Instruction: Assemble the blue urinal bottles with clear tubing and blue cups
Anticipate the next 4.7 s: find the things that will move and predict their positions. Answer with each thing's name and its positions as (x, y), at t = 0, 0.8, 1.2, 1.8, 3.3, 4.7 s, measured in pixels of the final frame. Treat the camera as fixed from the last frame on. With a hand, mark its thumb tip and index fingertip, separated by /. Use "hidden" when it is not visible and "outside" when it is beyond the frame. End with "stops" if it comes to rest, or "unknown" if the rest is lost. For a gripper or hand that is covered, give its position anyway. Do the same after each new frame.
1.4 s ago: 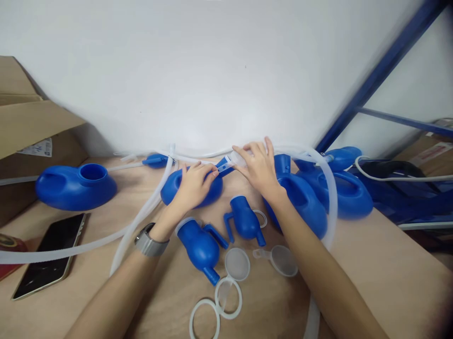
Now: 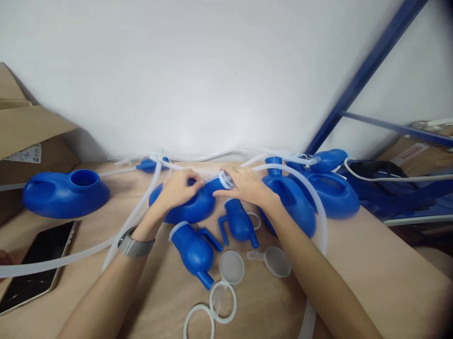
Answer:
right hand: (214, 191)/(220, 170) (212, 189)/(216, 163) (212, 188)/(216, 168) (214, 186)/(214, 167) (216, 193)/(217, 169) (230, 181)/(225, 178)

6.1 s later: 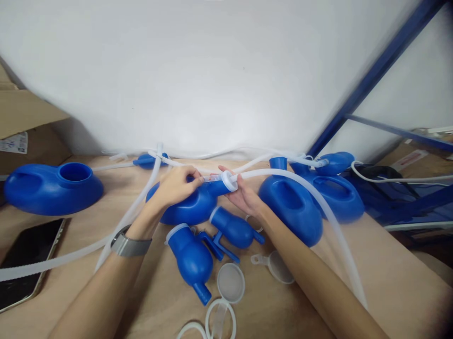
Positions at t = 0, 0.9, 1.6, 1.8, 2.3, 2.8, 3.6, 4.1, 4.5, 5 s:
clear tubing with white cap: (311, 190) (319, 195) (321, 193) (323, 195) (325, 197) (326, 197) (330, 198) (327, 197) (330, 199) (331, 199)
right hand: (232, 175)/(215, 168) (227, 181)/(219, 168) (225, 175)/(225, 164) (230, 180)/(221, 166) (230, 188)/(219, 174) (238, 186)/(222, 174) (240, 179)/(224, 171) (224, 177)/(224, 165) (227, 178)/(225, 167) (232, 185)/(219, 179)

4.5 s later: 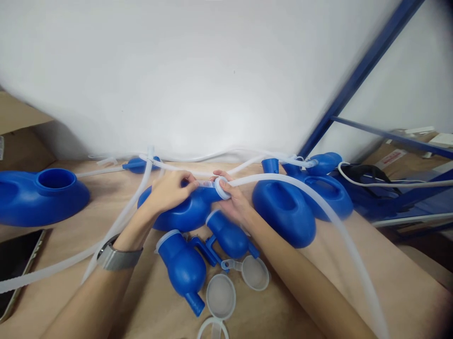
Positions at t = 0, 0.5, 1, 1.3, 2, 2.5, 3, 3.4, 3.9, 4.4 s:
left hand: (199, 181)/(194, 188) (200, 180)/(195, 188) (199, 181)/(195, 188) (198, 181)/(194, 188) (198, 183)/(194, 190) (222, 184)/(212, 182) (224, 186)/(215, 182) (223, 187)/(216, 181) (220, 187)/(217, 177) (221, 192)/(216, 176)
right hand: (219, 180)/(217, 169) (224, 187)/(212, 181) (227, 186)/(213, 179) (230, 185)/(214, 179) (229, 185)/(217, 174) (225, 189)/(217, 174) (225, 189)/(218, 171) (225, 188)/(218, 171) (231, 172)/(220, 177) (231, 170)/(226, 172)

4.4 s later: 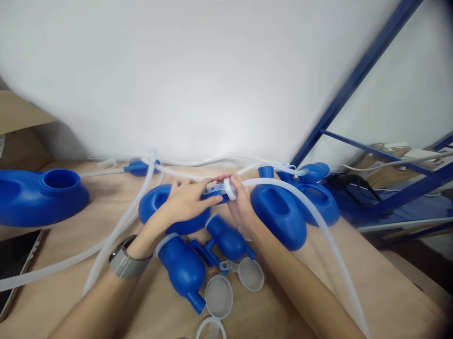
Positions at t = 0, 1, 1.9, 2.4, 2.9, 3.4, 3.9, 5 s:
clear tubing with white cap: (306, 202) (329, 200) (320, 206) (333, 210) (322, 210) (312, 210) (311, 210) (309, 207)
small white plastic ring: hidden (237, 188) (241, 192) (214, 180) (219, 188) (222, 192) stops
left hand: (221, 196)/(216, 181) (246, 192)/(237, 187) (252, 195)/(247, 193) (224, 188)/(212, 171) (226, 193)/(220, 185) (221, 202)/(228, 189) (221, 205)/(223, 185) (218, 202)/(219, 184)
right hand: (231, 176)/(226, 177) (237, 176)/(231, 177) (246, 170)/(238, 173) (267, 161)/(259, 165) unknown

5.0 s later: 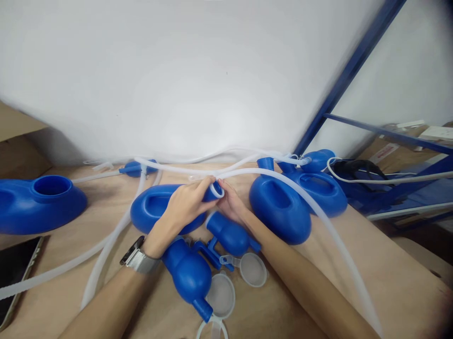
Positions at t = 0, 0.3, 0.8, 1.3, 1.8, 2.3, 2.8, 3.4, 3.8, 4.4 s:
blue urinal bottle: (171, 209) (171, 208) (171, 209) (170, 208) (171, 208) (175, 209) (179, 208) (184, 211) stops
clear tubing with white cap: (311, 199) (312, 199) (315, 196) (311, 198) (317, 197) (358, 190) (323, 196) stops
left hand: (215, 199)/(215, 179) (217, 199)/(216, 182) (219, 199)/(216, 180) (219, 197)/(216, 179) (220, 202)/(211, 169) (182, 213)/(179, 188) (194, 210)/(182, 190) (201, 184)/(189, 194) (205, 187)/(201, 187) (206, 183)/(201, 193)
right hand: (217, 178)/(213, 177) (219, 179)/(216, 176) (219, 187)/(218, 174) (217, 178)/(216, 176) (223, 174)/(224, 177) (238, 165)/(238, 159) (220, 177)/(218, 169) (239, 167)/(217, 165) (227, 178)/(220, 171) (229, 177)/(220, 169)

